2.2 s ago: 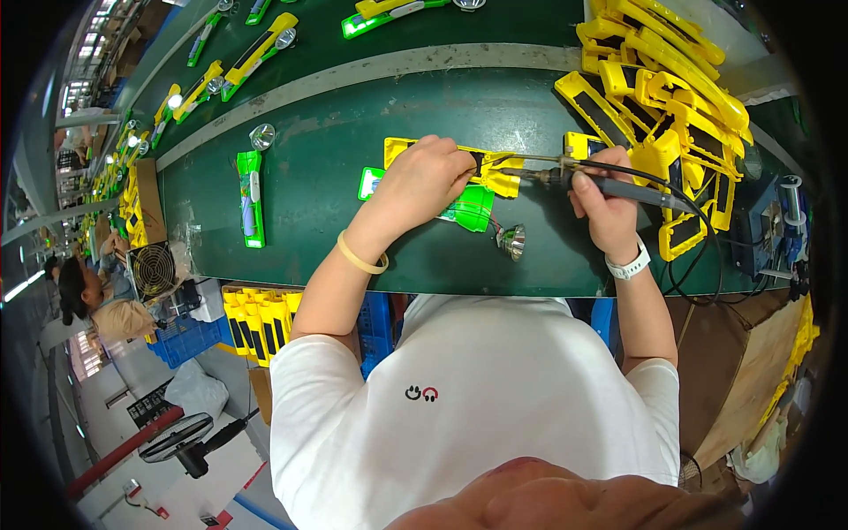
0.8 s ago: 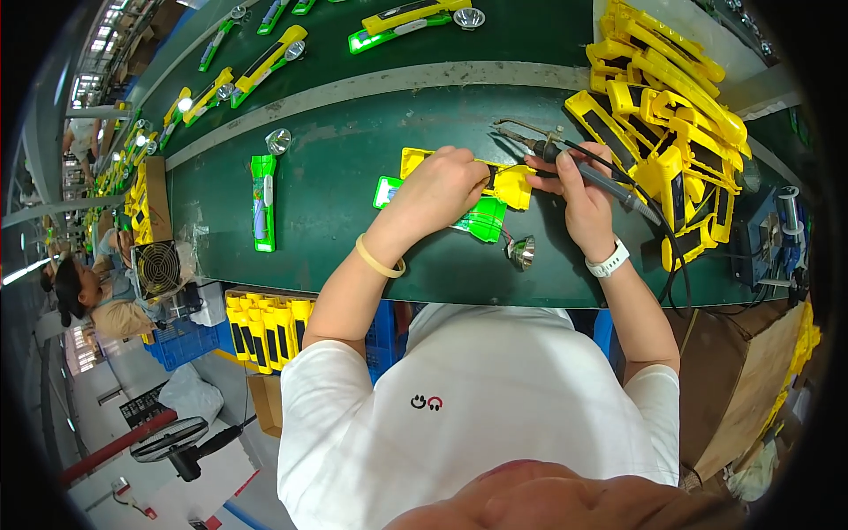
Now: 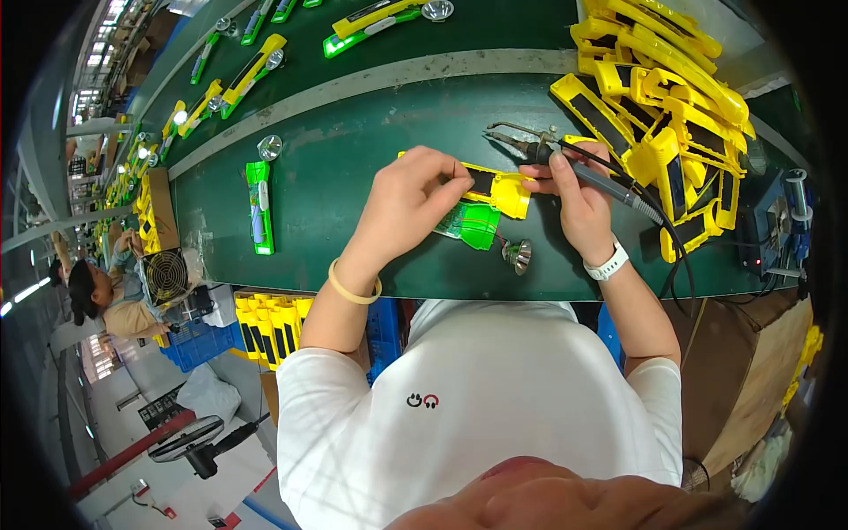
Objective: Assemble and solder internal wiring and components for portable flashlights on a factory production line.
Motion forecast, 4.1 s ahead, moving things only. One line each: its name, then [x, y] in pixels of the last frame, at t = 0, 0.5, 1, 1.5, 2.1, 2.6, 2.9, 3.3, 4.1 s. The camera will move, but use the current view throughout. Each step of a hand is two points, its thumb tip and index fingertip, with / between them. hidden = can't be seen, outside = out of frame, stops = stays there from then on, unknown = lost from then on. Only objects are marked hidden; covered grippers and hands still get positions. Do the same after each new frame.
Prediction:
soldering iron: [583, 174] [561, 189] [522, 193] [607, 190] [624, 189] [660, 198] [655, 185] [611, 174] [610, 177]
yellow flashlight cover: [474, 183] [462, 176] [455, 177] [468, 182] [468, 179] [467, 183] [467, 183] [455, 189] outside
green flashlight body: [457, 221] [457, 221] [457, 221] [457, 221] [457, 221] [457, 221] [457, 221] [424, 220] outside
yellow flashlight cover: [583, 146] [583, 146] [583, 146] [583, 146] [583, 146] [595, 165] [511, 131] [489, 137] [491, 125]
left hand: [464, 189]/[459, 180] [414, 177]/[416, 172] [412, 183]/[415, 175] [408, 182]/[411, 175] [415, 176]/[414, 170] [549, 169]/[568, 138] [452, 123]/[455, 112] [412, 188]/[417, 174] [463, 9]/outside
right hand: [558, 160]/[565, 151] [523, 181]/[545, 173] [492, 192]/[511, 181] [585, 174]/[595, 154] [602, 175]/[614, 149] [646, 212]/[668, 174] [639, 203]/[661, 171] [594, 168]/[598, 142] [592, 173]/[590, 152]

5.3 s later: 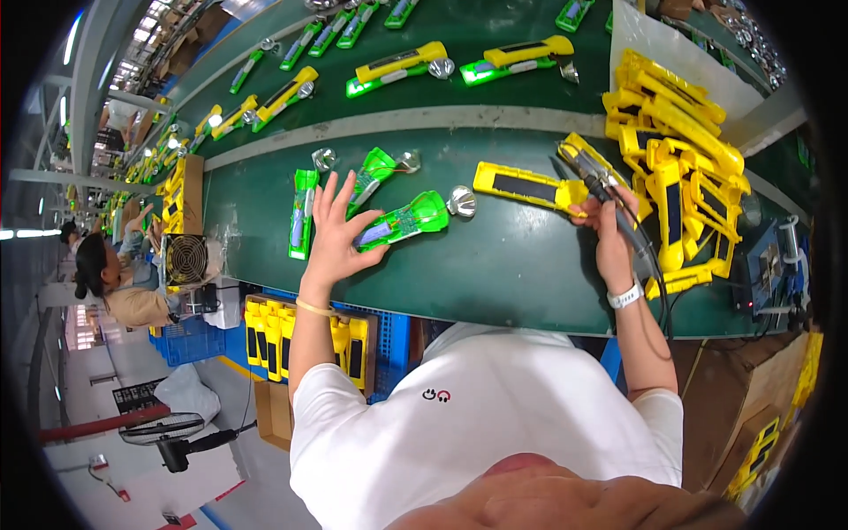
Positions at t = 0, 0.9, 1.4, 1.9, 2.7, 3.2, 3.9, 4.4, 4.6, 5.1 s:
soldering iron: [617, 216] [621, 282] [600, 292] [603, 281] [613, 280] [611, 284] [620, 270] [607, 286] [598, 283] [619, 229]
yellow flashlight cover: [529, 188] [500, 207] stops
green flashlight body: [401, 223] [514, 248] stops
green flashlight body: [364, 183] [350, 200] stops
left hand: [386, 247]/[384, 218] [503, 258]/[510, 247] [490, 263]/[492, 255] [491, 260]/[490, 255] [459, 275]/[448, 269] [483, 270]/[498, 260] [488, 269]/[500, 262] [484, 269]/[502, 262] [482, 268]/[501, 262] [492, 269]/[505, 257]
right hand: [605, 204]/[606, 188] [609, 271]/[619, 267] [572, 286]/[591, 276] [581, 275]/[595, 268] [600, 271]/[611, 266] [588, 277]/[602, 271] [615, 261]/[617, 257] [587, 281]/[599, 272] [577, 280]/[592, 271] [615, 223]/[612, 218]

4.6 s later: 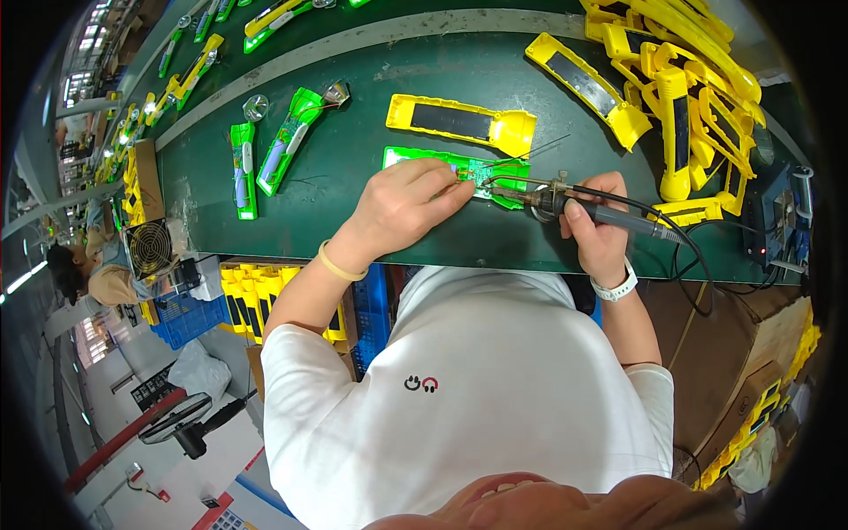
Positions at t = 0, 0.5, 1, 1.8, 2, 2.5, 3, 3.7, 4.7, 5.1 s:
soldering iron: [592, 212] [617, 146] [614, 126] [582, 150] [580, 148] [579, 120] [602, 168] [551, 175] [564, 174] [645, 158]
yellow flashlight cover: [460, 123] [460, 123] [460, 123] [465, 131] [467, 131] [458, 129] [488, 156] [471, 155] [478, 157] [483, 158]
left hand: [446, 197]/[468, 189] [457, 198]/[470, 182] [493, 161]/[496, 154] [466, 143]/[467, 135] [466, 142]/[466, 135] [467, 141]/[468, 138] [492, 181]/[490, 164] [424, 155]/[427, 149] stops
right hand: [565, 208]/[584, 196] [612, 138]/[607, 132] [599, 112]/[597, 106] [556, 148]/[574, 138] [551, 145]/[570, 134] [555, 109]/[564, 97] [590, 158]/[598, 146] [514, 170]/[535, 161] [541, 166]/[558, 161] [636, 153]/[641, 134]

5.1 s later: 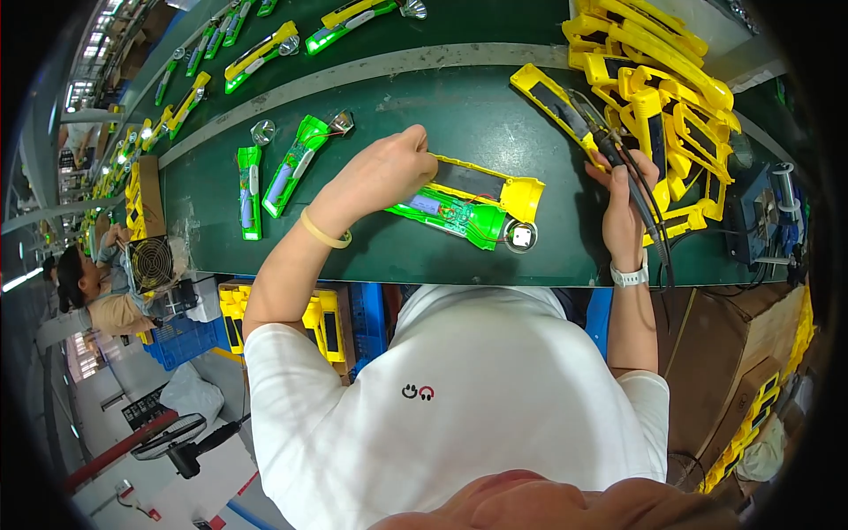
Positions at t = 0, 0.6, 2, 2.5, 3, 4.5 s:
soldering iron: [625, 175] [603, 196] [606, 210] [606, 206] [634, 194] [604, 240]
yellow flashlight cover: [477, 183] [466, 193] [450, 3] stops
yellow flashlight cover: [559, 110] [528, 130] [528, 133] [524, 139] [488, 152] [488, 152]
green flashlight body: hidden hidden outside [445, 26] [482, 195] [482, 195]
left hand: [423, 178]/[423, 176] [428, 175]/[424, 176] outside [400, 54]/[408, 18] [395, 202]/[397, 164] [478, 206]/[482, 200]
right hand: [616, 171]/[621, 153] [608, 202]/[609, 181] [601, 216]/[596, 197] [605, 208]/[599, 191] [640, 194]/[634, 177] [583, 232]/[598, 227]

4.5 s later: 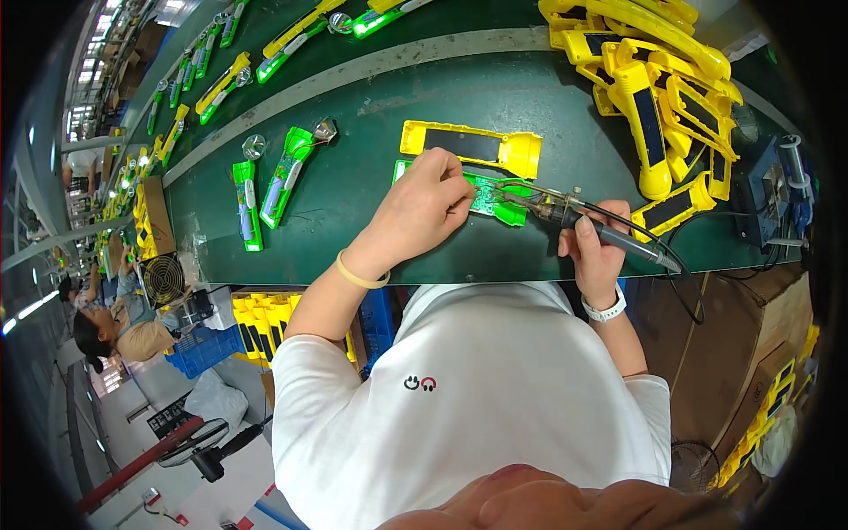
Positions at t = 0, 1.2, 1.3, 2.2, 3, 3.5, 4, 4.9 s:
soldering iron: [599, 231] [606, 237] [605, 238] [597, 245] [608, 244] [594, 252] [604, 245] [640, 209]
left hand: [463, 203]/[466, 197] [407, 206]/[394, 191] [411, 213]/[398, 201] [454, 216]/[477, 204] [459, 214]/[473, 205] [455, 214]/[476, 203] [456, 213]/[475, 204] [509, 191]/[512, 184]
right hand: [575, 223]/[592, 216] [593, 230]/[605, 218] [593, 229]/[605, 218] [572, 233]/[589, 227] [617, 250]/[614, 221] [562, 241]/[584, 234] [606, 254]/[610, 220] [655, 236]/[646, 195]

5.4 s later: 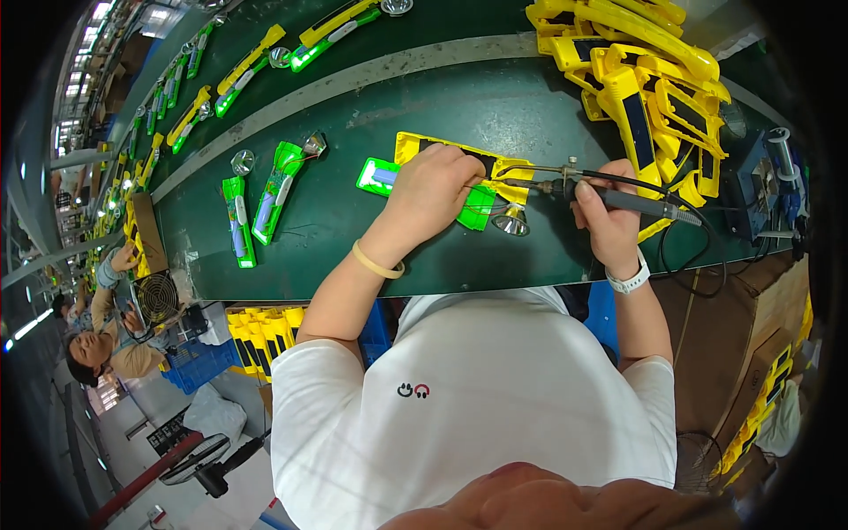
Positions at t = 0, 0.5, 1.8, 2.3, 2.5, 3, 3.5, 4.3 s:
soldering iron: [612, 199] [594, 189] [587, 179] [531, 185] [526, 185] [589, 221] [620, 261] [602, 218]
yellow flashlight cover: [466, 160] [467, 160] [462, 171] [455, 168] [453, 170] [459, 178] [450, 178] [436, 192]
yellow flashlight cover: [633, 130] [633, 130] [633, 130] [633, 130] [633, 130] [633, 130] [633, 130] [514, 139]
left hand: [473, 179]/[477, 173] [471, 179]/[476, 176] [411, 178]/[410, 167] [413, 167]/[416, 164] [412, 168]/[414, 165] [404, 171]/[406, 167] [390, 173]/[392, 168] [396, 187]/[401, 161]
right hand: [578, 187]/[597, 183] [551, 187]/[570, 179] [557, 168]/[573, 158] [498, 179]/[516, 169] [491, 181]/[512, 172] [571, 210]/[587, 201] [595, 261]/[617, 231] [600, 229]/[602, 198]

